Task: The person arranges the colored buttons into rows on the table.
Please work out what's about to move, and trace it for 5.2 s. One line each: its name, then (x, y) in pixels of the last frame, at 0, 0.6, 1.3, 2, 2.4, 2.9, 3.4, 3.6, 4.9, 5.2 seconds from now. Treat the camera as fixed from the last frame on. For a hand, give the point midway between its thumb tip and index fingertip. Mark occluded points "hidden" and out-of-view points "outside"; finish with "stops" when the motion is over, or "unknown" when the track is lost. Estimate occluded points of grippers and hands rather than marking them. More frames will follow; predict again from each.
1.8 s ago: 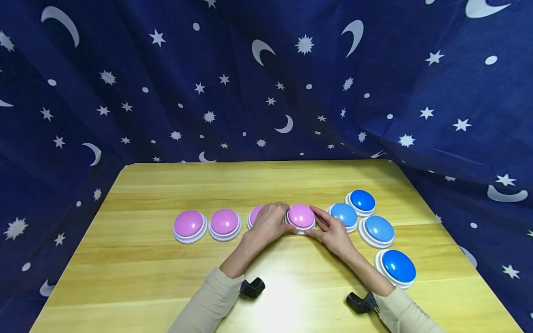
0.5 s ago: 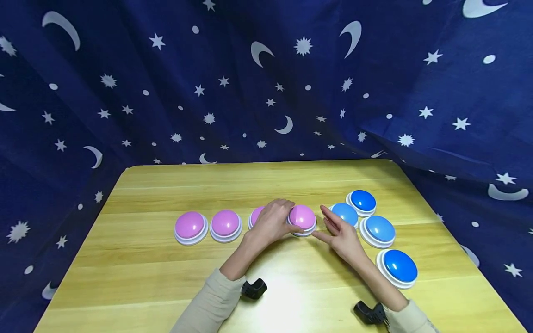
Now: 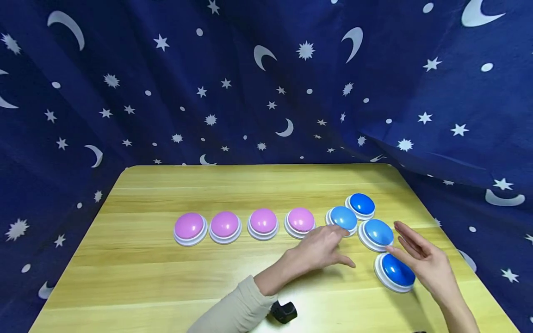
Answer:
dark blue button with white base: (396, 271) (396, 271) (398, 271) (396, 271) (379, 258) (324, 249) (274, 248) (262, 248) (183, 268) (178, 269)
left hand: (361, 252) (395, 280) (396, 279) (398, 271) (380, 261) (323, 253) (275, 253) (259, 254) (179, 276) (174, 276)
right hand: (402, 238) (429, 281) (418, 282) (415, 279) (398, 264) (343, 254) (291, 252) (275, 252) (192, 271) (187, 272)

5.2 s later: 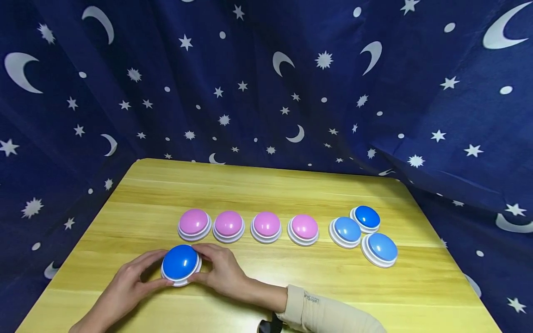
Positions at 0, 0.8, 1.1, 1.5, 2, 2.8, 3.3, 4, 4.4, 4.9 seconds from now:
light blue button with white base: (381, 249) (381, 249) (381, 249) (381, 249) (381, 249) (381, 249) (381, 249) (383, 249) (383, 254) (386, 261)
left hand: (176, 270) (172, 271) (166, 265) (200, 237) (297, 243) (375, 269) (379, 269) (383, 260) (381, 259) (387, 265)
right hand: (190, 267) (188, 269) (192, 267) (238, 253) (359, 241) (411, 257) (402, 259) (399, 257) (403, 264) (407, 271)

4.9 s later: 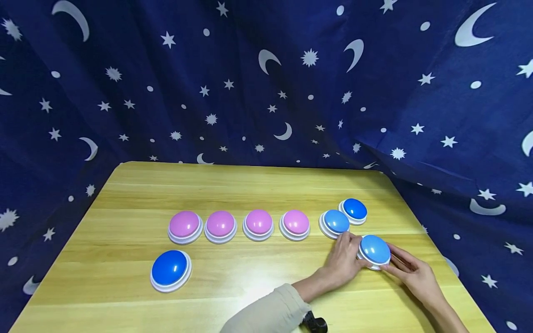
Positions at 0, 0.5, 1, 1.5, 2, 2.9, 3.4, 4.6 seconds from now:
light blue button with white base: (375, 251) (377, 247) (362, 236) (333, 226) (298, 227) (237, 252) (221, 261) (216, 262)
left hand: (376, 255) (378, 251) (363, 241) (333, 231) (297, 234) (235, 263) (220, 271) (212, 265)
right hand: (394, 259) (396, 257) (378, 246) (348, 233) (311, 233) (248, 259) (233, 266) (231, 264)

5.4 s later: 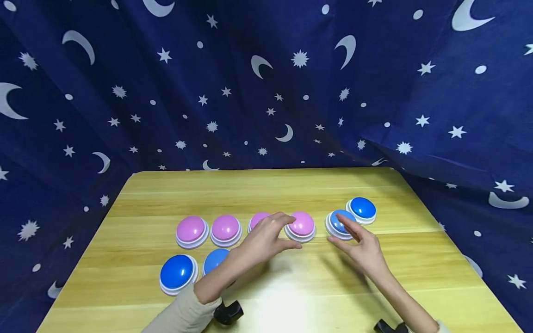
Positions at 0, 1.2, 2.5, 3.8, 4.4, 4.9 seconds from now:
light blue button with white base: (341, 224) (342, 223) (345, 215) (279, 258) (256, 264) (253, 264)
left hand: (305, 235) (340, 228) (347, 217) (279, 263) (256, 277) (256, 277)
right hand: (339, 229) (360, 236) (365, 221) (297, 261) (273, 267) (271, 268)

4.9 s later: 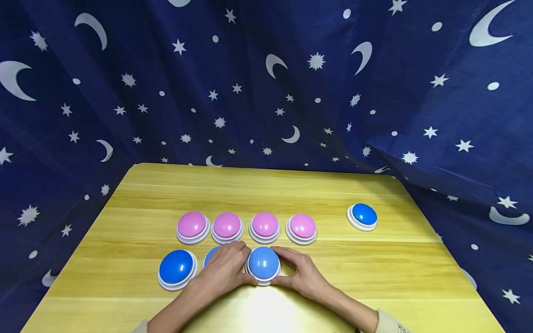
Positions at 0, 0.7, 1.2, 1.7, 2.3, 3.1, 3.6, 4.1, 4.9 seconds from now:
dark blue button with white base: (363, 216) (363, 216) (363, 216) (363, 216) (363, 216) (363, 216) (363, 216) (366, 214) (376, 201)
left hand: (258, 277) (272, 255) (328, 232) (355, 217) (354, 212) (364, 218) (366, 220) (370, 218) (379, 204)
right hand: (274, 268) (294, 261) (341, 233) (385, 220) (386, 224) (379, 225) (377, 222) (382, 220) (394, 209)

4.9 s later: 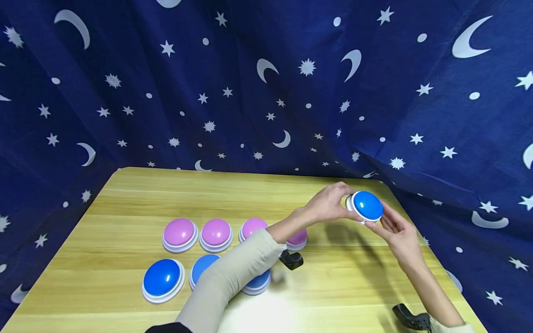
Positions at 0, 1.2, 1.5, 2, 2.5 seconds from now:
dark blue button with white base: (366, 206) (328, 239) (315, 250) (302, 267) (300, 275)
left hand: (368, 208) (327, 245) (316, 257) (300, 274) (295, 286)
right hand: (383, 214) (344, 244) (331, 255) (314, 271) (311, 280)

